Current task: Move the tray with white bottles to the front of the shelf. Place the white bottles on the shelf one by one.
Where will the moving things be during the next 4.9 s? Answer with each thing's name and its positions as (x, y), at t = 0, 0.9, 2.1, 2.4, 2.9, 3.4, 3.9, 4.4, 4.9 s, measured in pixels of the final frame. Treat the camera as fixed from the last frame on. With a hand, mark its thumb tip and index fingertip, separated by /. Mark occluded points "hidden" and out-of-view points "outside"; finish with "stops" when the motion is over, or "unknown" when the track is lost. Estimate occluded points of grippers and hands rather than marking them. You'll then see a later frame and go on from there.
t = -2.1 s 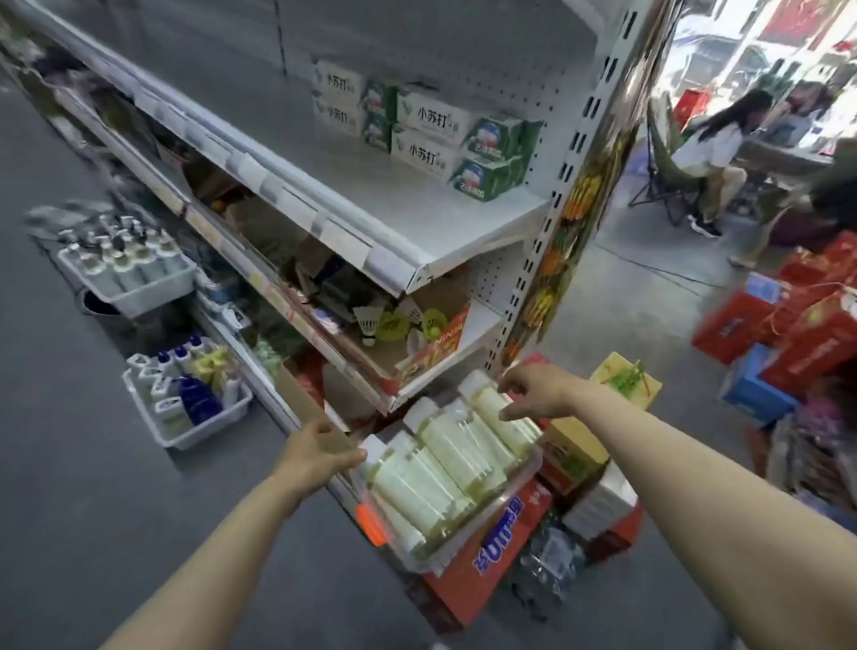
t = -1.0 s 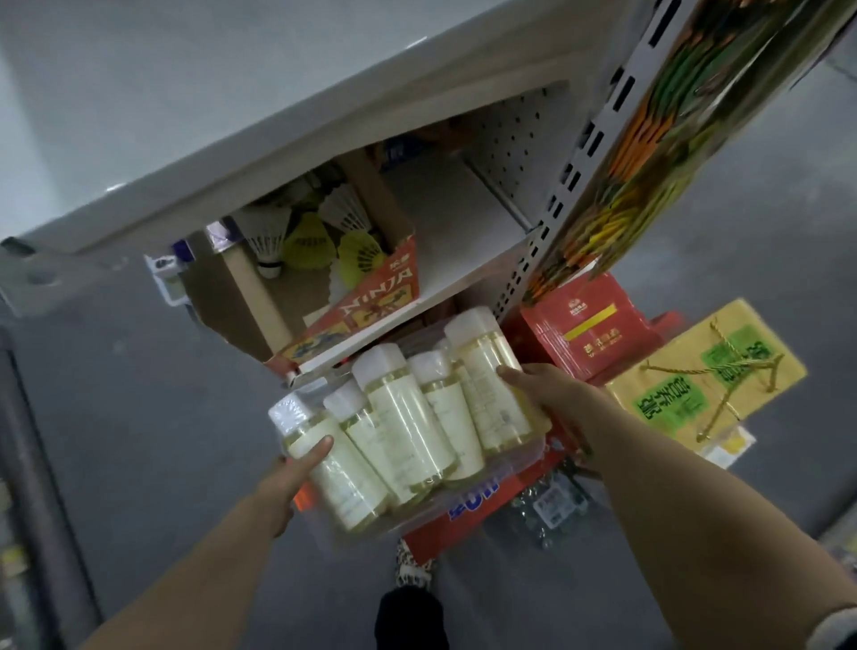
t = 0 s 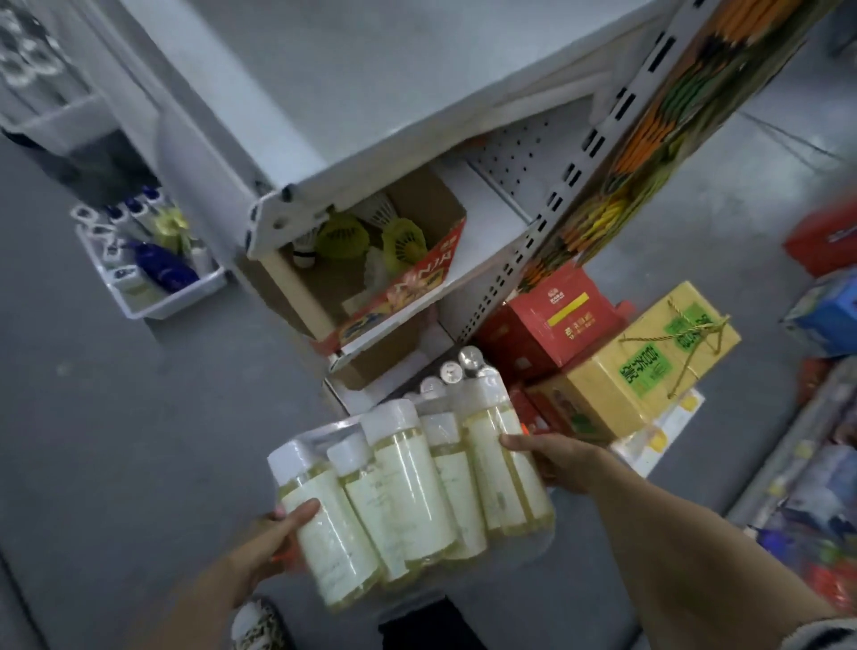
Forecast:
clear plastic tray with orange latches: (418, 507) outside outside outside outside outside stops
white-capped pale bottle: (502, 456) outside outside outside outside outside outside outside outside
white-capped pale bottle: (411, 482) outside outside outside outside outside outside outside outside
white-capped pale bottle: (325, 525) outside outside outside outside outside outside outside outside
white-capped pale bottle: (371, 509) outside outside outside outside outside outside outside outside
white-capped pale bottle: (454, 487) outside outside outside outside outside outside outside outside
left hand: (318, 511)/(309, 520) outside outside outside outside outside outside outside outside
right hand: (497, 448)/(504, 455) (9, 353)/(100, 376) outside outside outside outside outside outside outside

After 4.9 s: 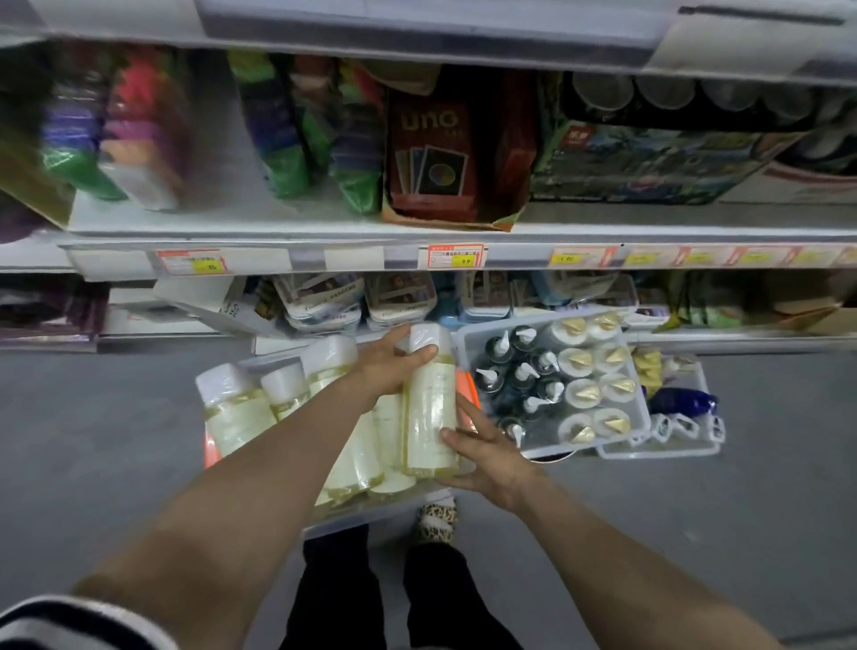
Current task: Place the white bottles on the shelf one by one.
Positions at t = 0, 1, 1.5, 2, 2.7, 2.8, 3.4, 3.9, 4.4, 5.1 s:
white-capped pale bottle: (430, 402) (404, 378) outside hidden outside outside outside outside stops
left hand: (437, 345)/(413, 323) (404, 289)/(384, 291) unknown
right hand: (437, 439)/(447, 398) (415, 440)/(422, 382) (151, 193)/(248, 37) outside outside outside outside outside (22, 13)/outside (407, 414)/(432, 375)

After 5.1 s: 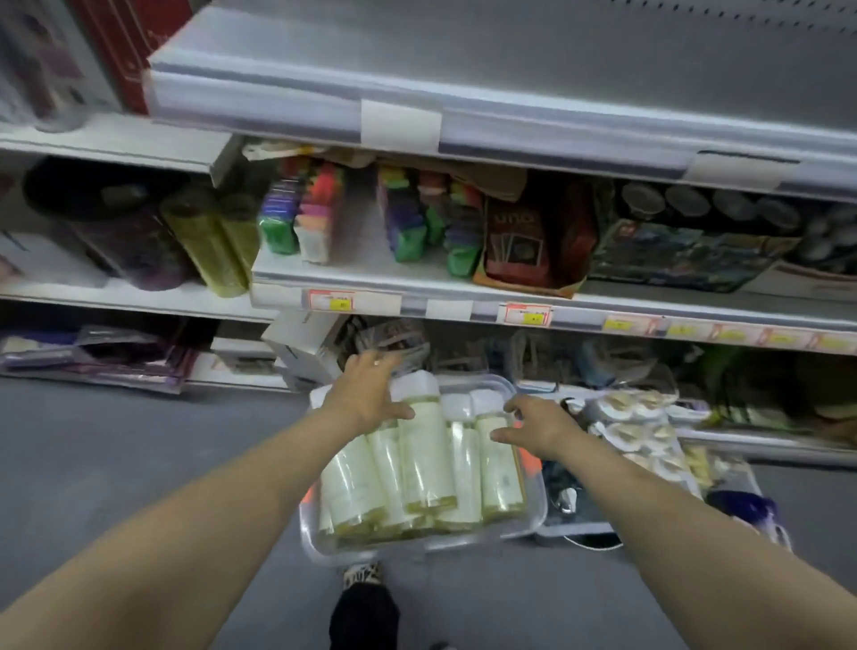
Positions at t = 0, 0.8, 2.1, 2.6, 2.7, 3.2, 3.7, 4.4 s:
white-capped pale bottle: (424, 442) (428, 444) (464, 430) outside outside outside outside outside
left hand: (413, 412)/(397, 359) (438, 407)/(413, 373) (475, 358)/(454, 351) outside outside outside outside outside
right hand: (489, 433)/(506, 409) (483, 453)/(513, 427) (456, 483)/(467, 431) (508, 140)/(502, 126) (492, 60)/(489, 45) outside outside outside

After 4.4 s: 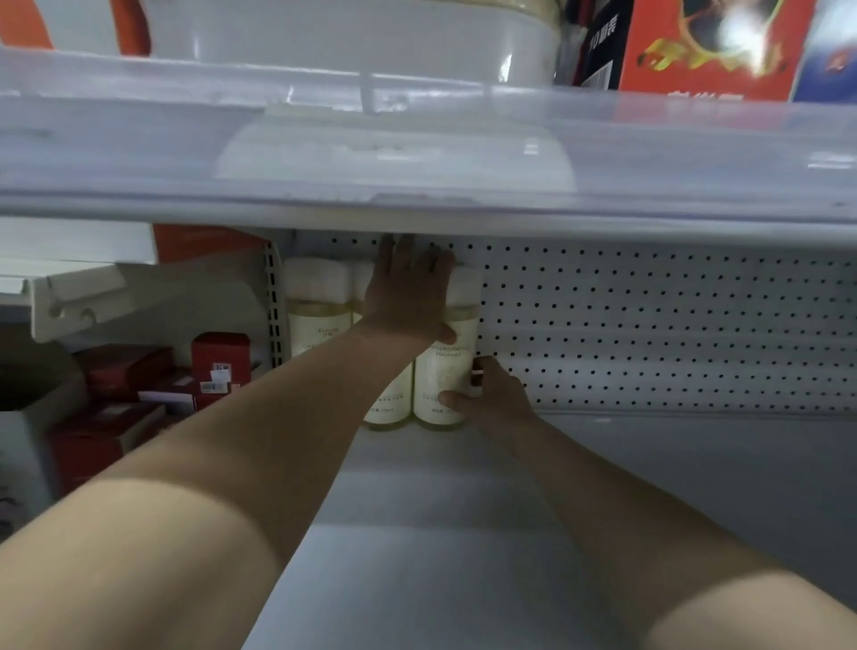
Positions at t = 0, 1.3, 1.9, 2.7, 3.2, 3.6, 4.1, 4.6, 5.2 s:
white-capped pale bottle: outside outside outside hidden hidden hidden hidden hidden (681, 447)
right hand: (438, 393)/(467, 366) outside outside outside unknown

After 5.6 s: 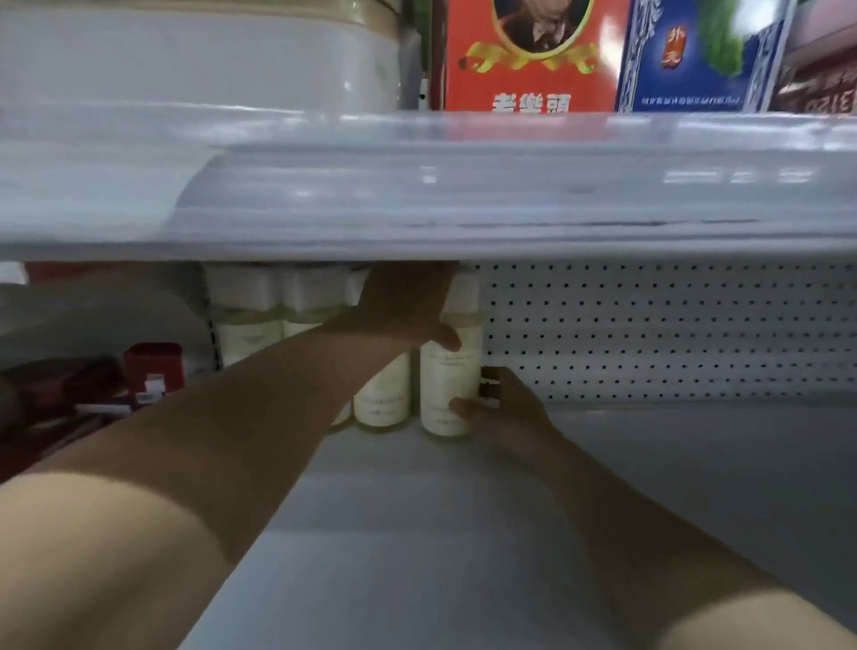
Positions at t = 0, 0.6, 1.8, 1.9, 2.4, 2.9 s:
right hand: (449, 403)/(471, 375) (452, 414)/(483, 362) outside outside outside outside

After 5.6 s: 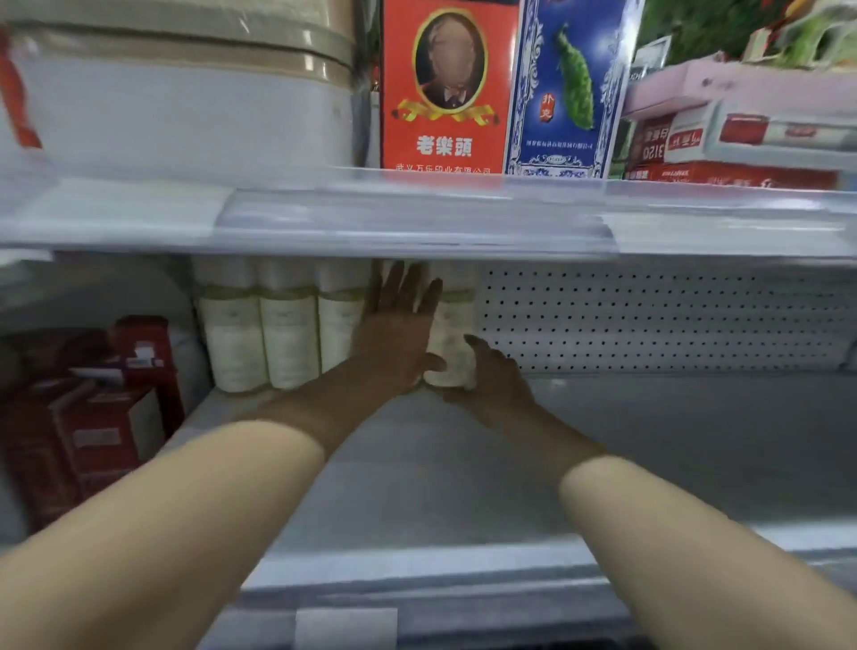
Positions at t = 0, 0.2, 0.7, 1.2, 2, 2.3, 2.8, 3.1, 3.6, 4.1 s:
white-capped pale bottle: outside outside outside outside outside outside outside outside (166, 390) (199, 349)
left hand: (447, 362)/(434, 273) (433, 440)/(416, 348) outside outside outside outside outside (78, 614)/(83, 402) (194, 354)/(170, 262) (221, 325)/(200, 252)
right hand: (436, 393)/(469, 337) (445, 438)/(468, 370) outside outside outside outside unknown

